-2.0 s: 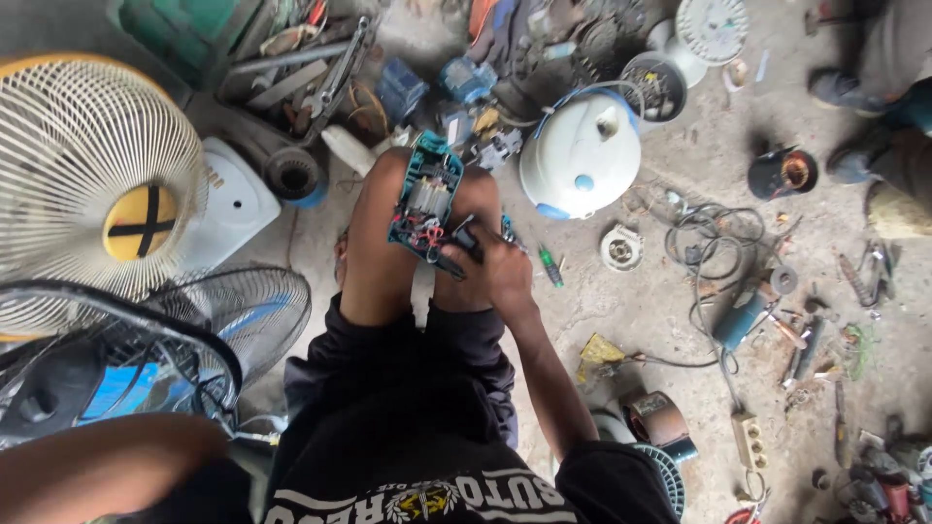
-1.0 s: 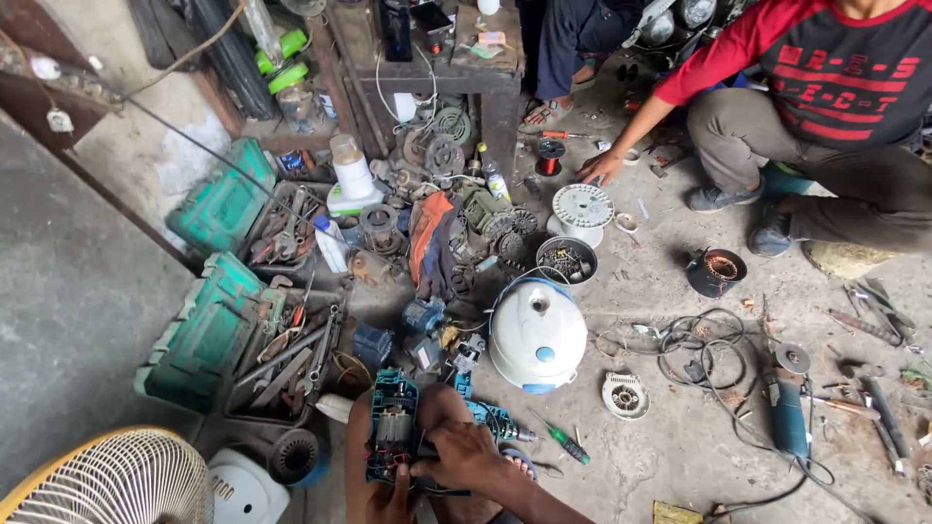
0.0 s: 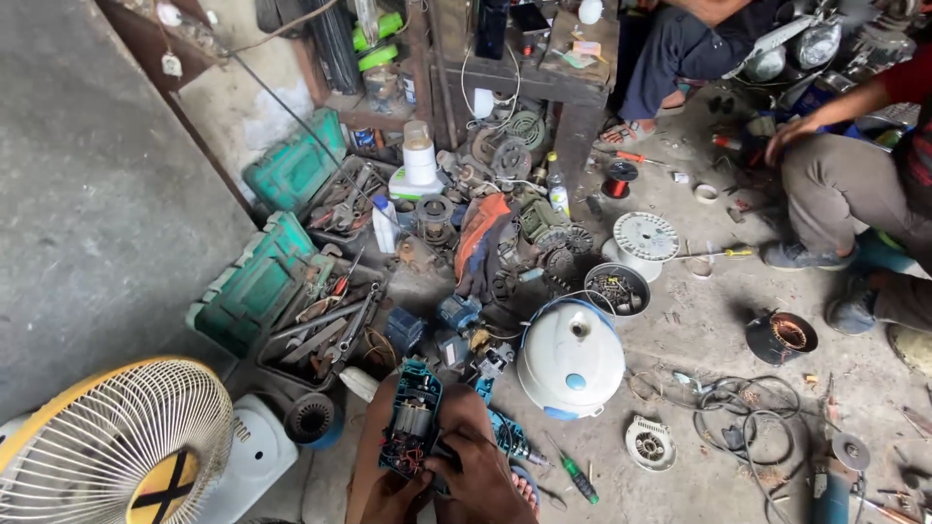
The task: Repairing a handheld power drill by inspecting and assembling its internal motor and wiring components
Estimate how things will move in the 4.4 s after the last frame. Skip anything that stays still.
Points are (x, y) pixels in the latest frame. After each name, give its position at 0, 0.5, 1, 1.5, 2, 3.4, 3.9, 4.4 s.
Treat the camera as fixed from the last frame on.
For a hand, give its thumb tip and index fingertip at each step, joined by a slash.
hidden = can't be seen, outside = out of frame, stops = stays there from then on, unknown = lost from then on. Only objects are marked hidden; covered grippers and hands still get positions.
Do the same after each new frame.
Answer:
left hand: (424, 496)/(432, 481) (430, 477)/(430, 469) (429, 467)/(410, 440) (400, 468)/(394, 436) (389, 454)/(395, 428) (396, 471)/(395, 436) (393, 473)/(393, 431) (398, 458)/(393, 422)
right hand: (426, 460)/(440, 442) (433, 462)/(441, 437) (422, 451)/(438, 451) (404, 467)/(413, 461) (398, 479)/(405, 458) (389, 472)/(409, 462) (399, 456)/(417, 476) (401, 453)/(419, 472)

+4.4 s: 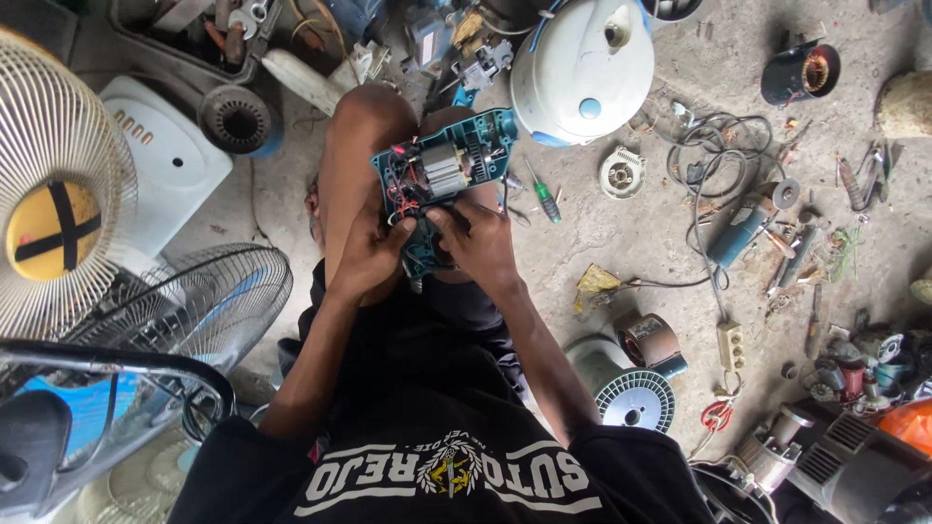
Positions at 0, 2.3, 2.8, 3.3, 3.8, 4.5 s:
opened teal power drill with motor and wiring: (437, 172) (420, 189) (427, 190) (429, 191) (446, 197) (470, 177)
left hand: (414, 215)/(400, 167) (402, 242)/(394, 210) (407, 237)/(402, 201) (409, 226)/(397, 191) (421, 244)/(408, 192) (430, 216)/(415, 176)

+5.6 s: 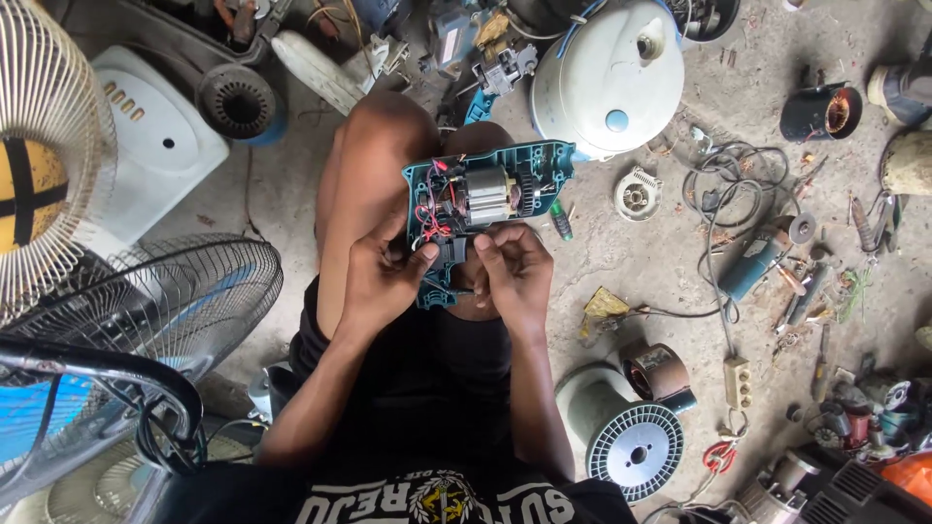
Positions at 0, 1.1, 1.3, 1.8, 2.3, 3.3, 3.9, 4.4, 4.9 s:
opened teal power drill with motor and wiring: (478, 199) (480, 203) (479, 202) (486, 199) (478, 195) (467, 199) (457, 199) (457, 200) (466, 199)
left hand: (438, 243)/(425, 195) (439, 244)/(423, 194) (441, 250)/(421, 194) (435, 253)/(418, 199) (405, 233)/(402, 173) (420, 233)/(412, 226) (394, 242)/(405, 244) (393, 230)/(397, 224) (402, 226)/(406, 224)
right hand: (484, 238)/(489, 245) (490, 234)/(502, 229) (491, 238)/(493, 234) (465, 244)/(488, 233) (428, 289)/(460, 242) (436, 289)/(450, 249) (412, 264)/(425, 254) (424, 246)/(419, 223) (427, 248)/(436, 228)

